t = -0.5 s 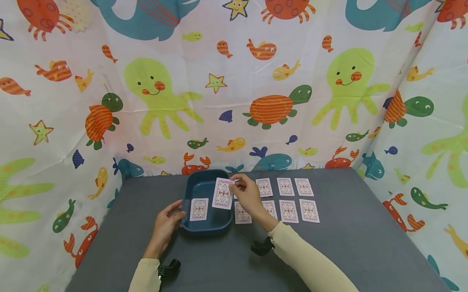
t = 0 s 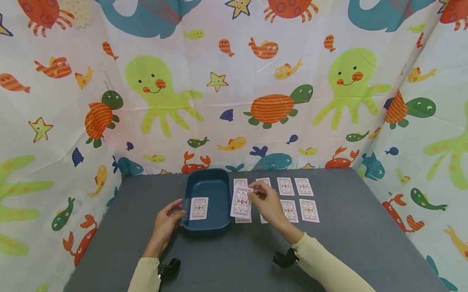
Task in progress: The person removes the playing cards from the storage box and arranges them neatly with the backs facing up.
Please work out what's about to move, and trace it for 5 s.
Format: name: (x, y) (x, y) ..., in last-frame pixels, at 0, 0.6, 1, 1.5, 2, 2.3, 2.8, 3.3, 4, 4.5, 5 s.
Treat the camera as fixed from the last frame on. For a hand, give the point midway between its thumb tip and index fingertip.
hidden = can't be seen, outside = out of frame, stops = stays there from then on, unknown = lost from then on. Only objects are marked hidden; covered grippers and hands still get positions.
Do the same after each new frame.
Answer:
playing card with red patterned back: (242, 202) (250, 222) (246, 231) (247, 239) stops
right hand: (250, 189) (256, 209) (252, 218) (252, 225) (252, 226) (251, 225) (250, 208) (251, 190) (229, 185) (213, 186) (203, 194)

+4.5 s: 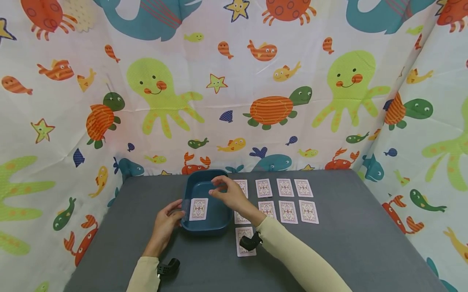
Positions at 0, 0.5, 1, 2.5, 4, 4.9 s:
playing card with red patterned back: (198, 209) (198, 209) (198, 209) (199, 209) (198, 196) (218, 198)
right hand: (212, 186) (203, 195) (201, 196) (206, 205) (206, 186) (226, 186)

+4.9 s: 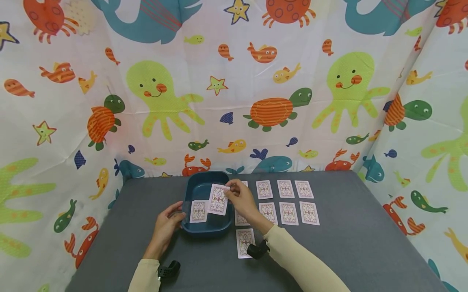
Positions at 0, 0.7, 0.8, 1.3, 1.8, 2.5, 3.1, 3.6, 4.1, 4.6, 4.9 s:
playing card with red patterned back: (219, 200) (246, 210) (248, 213) (260, 225) (269, 238) (273, 244) (272, 242) stops
right hand: (227, 188) (254, 199) (256, 201) (265, 211) (274, 223) (278, 230) (276, 229) (276, 227) (271, 214) (260, 202) (251, 201)

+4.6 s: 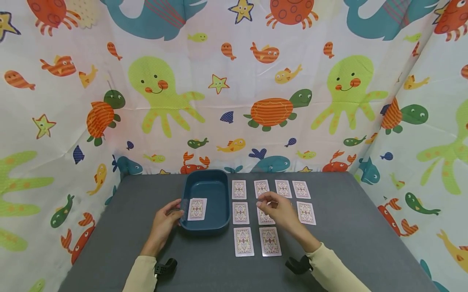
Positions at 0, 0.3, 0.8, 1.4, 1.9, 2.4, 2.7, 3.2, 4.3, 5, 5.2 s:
right hand: (259, 201) (250, 200) (234, 195) (218, 190) (207, 190) (203, 195) (201, 197) (202, 202) (204, 205) (204, 207) (204, 209)

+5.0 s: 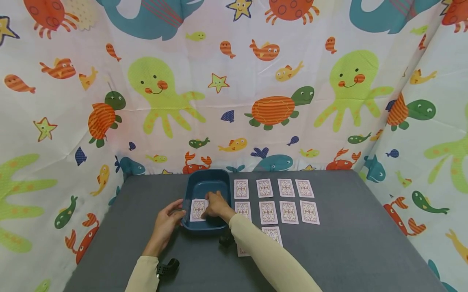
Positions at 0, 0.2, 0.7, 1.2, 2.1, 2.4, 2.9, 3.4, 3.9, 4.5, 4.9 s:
playing card with red patterned back: (200, 209) (200, 211) (199, 210) (199, 210) (200, 210) (200, 202) (198, 197) (202, 196) (217, 202) (243, 207) (258, 213)
right hand: (206, 207) (206, 209) (205, 208) (205, 208) (207, 205) (208, 195) (207, 187) (210, 185) (226, 189) (250, 195) (266, 201)

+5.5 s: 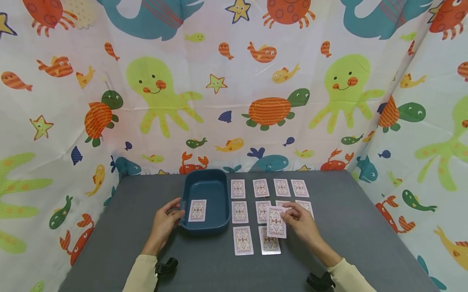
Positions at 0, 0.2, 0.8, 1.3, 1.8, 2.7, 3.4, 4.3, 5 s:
playing card with red patterned back: (276, 221) (281, 226) (290, 233) stops
right hand: (282, 210) (287, 214) (296, 221) (297, 225) (296, 226) (290, 214) (275, 200) (242, 191) (215, 190)

